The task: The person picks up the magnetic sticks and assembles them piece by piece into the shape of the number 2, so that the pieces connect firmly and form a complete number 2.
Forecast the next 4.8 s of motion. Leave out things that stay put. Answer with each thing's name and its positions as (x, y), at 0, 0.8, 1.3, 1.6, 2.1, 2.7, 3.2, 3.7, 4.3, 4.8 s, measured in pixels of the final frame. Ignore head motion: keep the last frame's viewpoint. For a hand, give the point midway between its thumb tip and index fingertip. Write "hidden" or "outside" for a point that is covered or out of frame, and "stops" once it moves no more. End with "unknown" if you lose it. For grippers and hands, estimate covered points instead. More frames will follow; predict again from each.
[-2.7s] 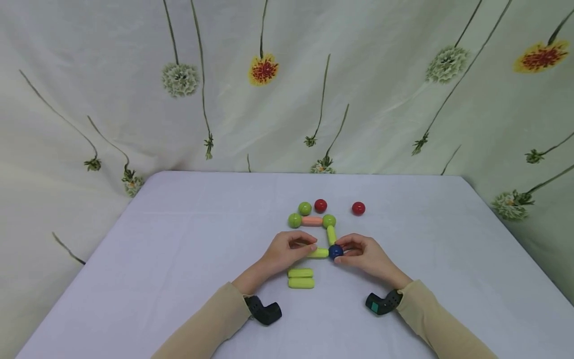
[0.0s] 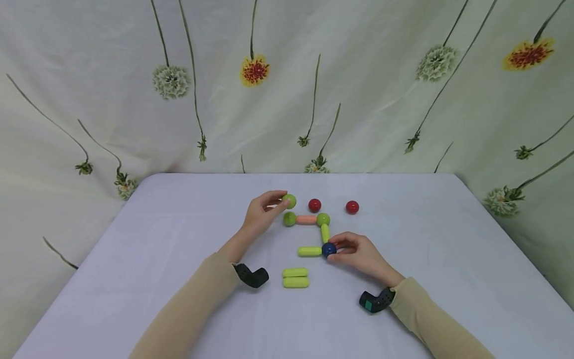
green magnetic ball: (290, 201) (290, 239) (289, 245) (288, 248) (289, 249) (289, 250) (291, 251) (292, 249) stops
left hand: (277, 197) (277, 235) (278, 243) (279, 246) (280, 248) (281, 250) (281, 249) (280, 246) stops

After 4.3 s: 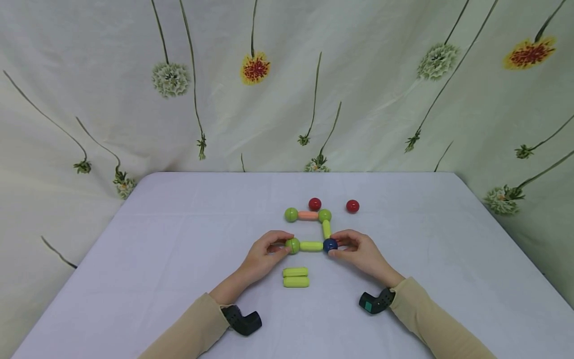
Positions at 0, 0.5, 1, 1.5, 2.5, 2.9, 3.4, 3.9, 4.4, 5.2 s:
lime green magnetic stick: (295, 272) (295, 272) (295, 272) (295, 272) (296, 274) (298, 267) (300, 263) (301, 260) (303, 257) (297, 260)
right hand: (319, 244) (319, 243) (316, 237) (299, 256) (289, 273) (292, 270) (295, 268) (296, 266) (297, 262) (290, 265)

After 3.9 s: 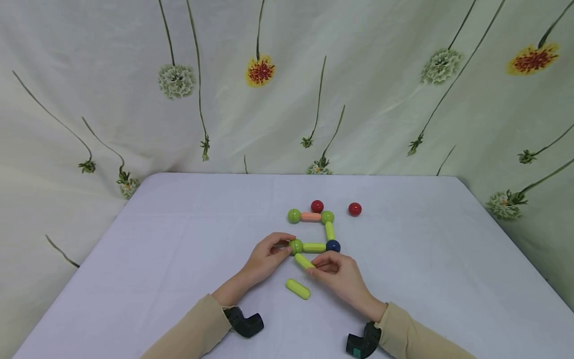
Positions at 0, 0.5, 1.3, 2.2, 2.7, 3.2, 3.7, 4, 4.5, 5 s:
right hand: (299, 268) (300, 263) (292, 267) (287, 266) (286, 266) (286, 266) (291, 260) (295, 232) (307, 200) (305, 195)

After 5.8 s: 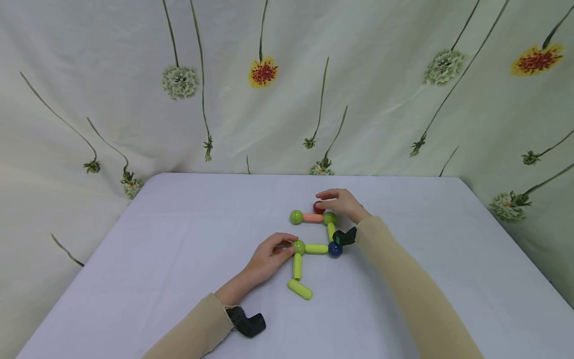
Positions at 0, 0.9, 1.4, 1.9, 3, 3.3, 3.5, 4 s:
red magnetic ball: (319, 206) (323, 198) (326, 207) (321, 232) (308, 278) stops
right hand: (305, 201) (310, 195) (314, 203) (310, 229) (297, 273) (295, 276) stops

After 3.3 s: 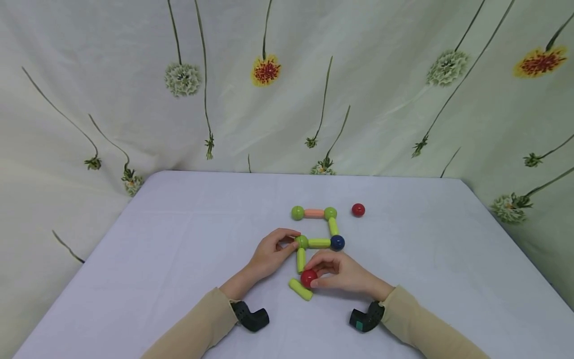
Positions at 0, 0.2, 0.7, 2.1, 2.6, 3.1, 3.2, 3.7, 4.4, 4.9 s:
right hand: (297, 275) (296, 275) (295, 277) (293, 278) (292, 277) (290, 277) (291, 274) (293, 289) (291, 300) (290, 301)

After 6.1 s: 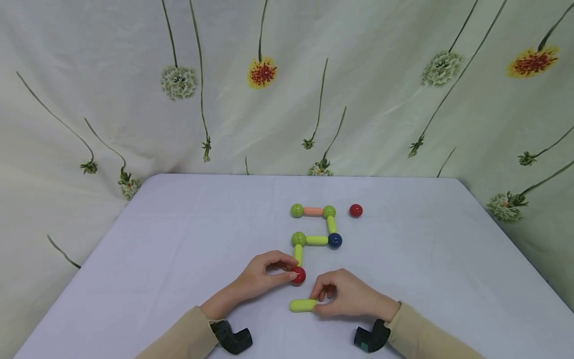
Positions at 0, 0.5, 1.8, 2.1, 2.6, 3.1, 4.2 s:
lime green magnetic stick: (303, 305) (312, 299) (319, 277) stops
right hand: (301, 305) (310, 297) (318, 277) (317, 275) (317, 274) (317, 274) (346, 222)

